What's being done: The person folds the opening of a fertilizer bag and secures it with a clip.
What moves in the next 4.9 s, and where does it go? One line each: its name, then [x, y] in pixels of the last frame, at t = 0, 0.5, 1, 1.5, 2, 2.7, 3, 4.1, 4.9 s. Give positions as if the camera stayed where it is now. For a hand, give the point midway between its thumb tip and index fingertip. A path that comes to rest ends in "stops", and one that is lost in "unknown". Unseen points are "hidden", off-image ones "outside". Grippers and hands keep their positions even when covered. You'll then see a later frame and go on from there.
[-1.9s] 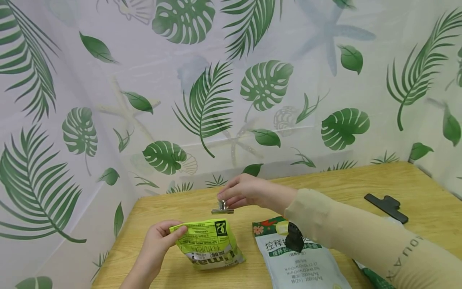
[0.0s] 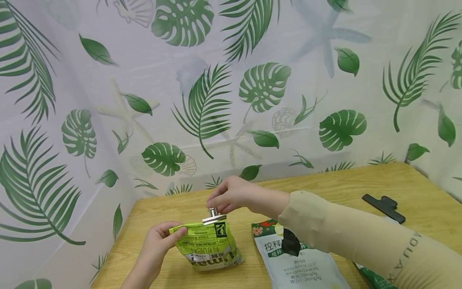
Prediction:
silver metal clip: [214, 216] [214, 217] [214, 218] [209, 223] [206, 222] [201, 218] stops
right hand: [217, 200] [217, 201] [215, 204] [210, 206] [208, 209] [203, 207] [200, 208] [206, 206] [208, 208]

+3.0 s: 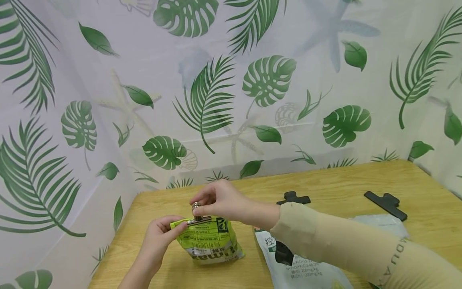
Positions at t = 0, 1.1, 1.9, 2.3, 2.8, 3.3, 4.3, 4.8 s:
right hand: [202, 203] [208, 201] [210, 203] [210, 202] [209, 204] [209, 207] [204, 203] [211, 207]

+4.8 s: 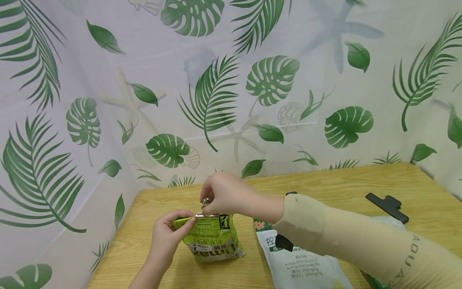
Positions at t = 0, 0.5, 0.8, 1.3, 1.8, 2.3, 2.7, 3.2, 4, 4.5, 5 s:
silver metal clip: [206, 210] [201, 212] [204, 208] [203, 204] [203, 206] [203, 211] [198, 214] [203, 211] [198, 212] [202, 209] [197, 221]

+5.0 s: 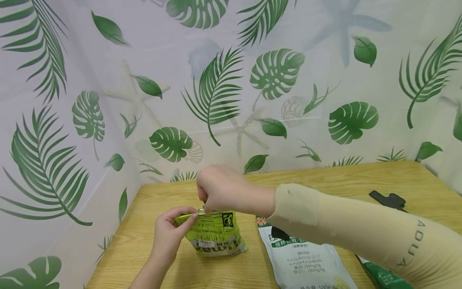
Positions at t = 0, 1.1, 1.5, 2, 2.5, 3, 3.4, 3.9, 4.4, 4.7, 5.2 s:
lime green fertilizer bag: [214, 234] [212, 223] stops
silver metal clip: [204, 211] [204, 200] [206, 197] [206, 202] [206, 201] [206, 199] [207, 198] [206, 198] [207, 201] [206, 202] [207, 205]
left hand: [208, 207] [207, 196] [207, 196] [206, 198] [206, 199] [205, 196] [205, 197] [206, 199] [207, 204] [208, 210] [208, 214]
right hand: [219, 201] [216, 192] [214, 192] [221, 196] [226, 197] [229, 197] [230, 198] [231, 199] [233, 201] stops

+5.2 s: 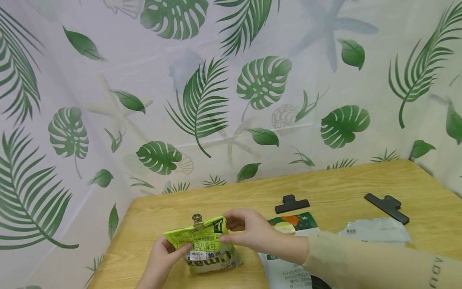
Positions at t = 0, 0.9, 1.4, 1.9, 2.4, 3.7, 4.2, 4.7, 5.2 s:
lime green fertilizer bag: [205, 245] [208, 263] [209, 256] [216, 253] [219, 242] [226, 243] [226, 240] [219, 242] [219, 242]
silver metal clip: [199, 224] [198, 226] [200, 216] [203, 208] [208, 207] [213, 213] stops
right hand: [228, 221] [234, 238] [234, 233] [235, 231] [236, 232] [238, 234] [238, 235] [241, 234] [255, 230]

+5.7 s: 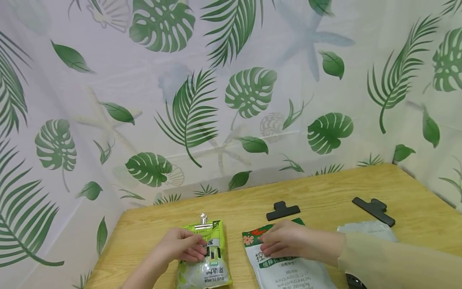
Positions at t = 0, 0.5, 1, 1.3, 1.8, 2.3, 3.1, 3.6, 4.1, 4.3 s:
left hand: [214, 234] [232, 233] [245, 239] [248, 239] [254, 247] [257, 247] [258, 245] [259, 244] stops
right hand: [267, 233] [284, 230] [302, 230] [312, 228] [318, 234] [318, 236] [315, 238] stops

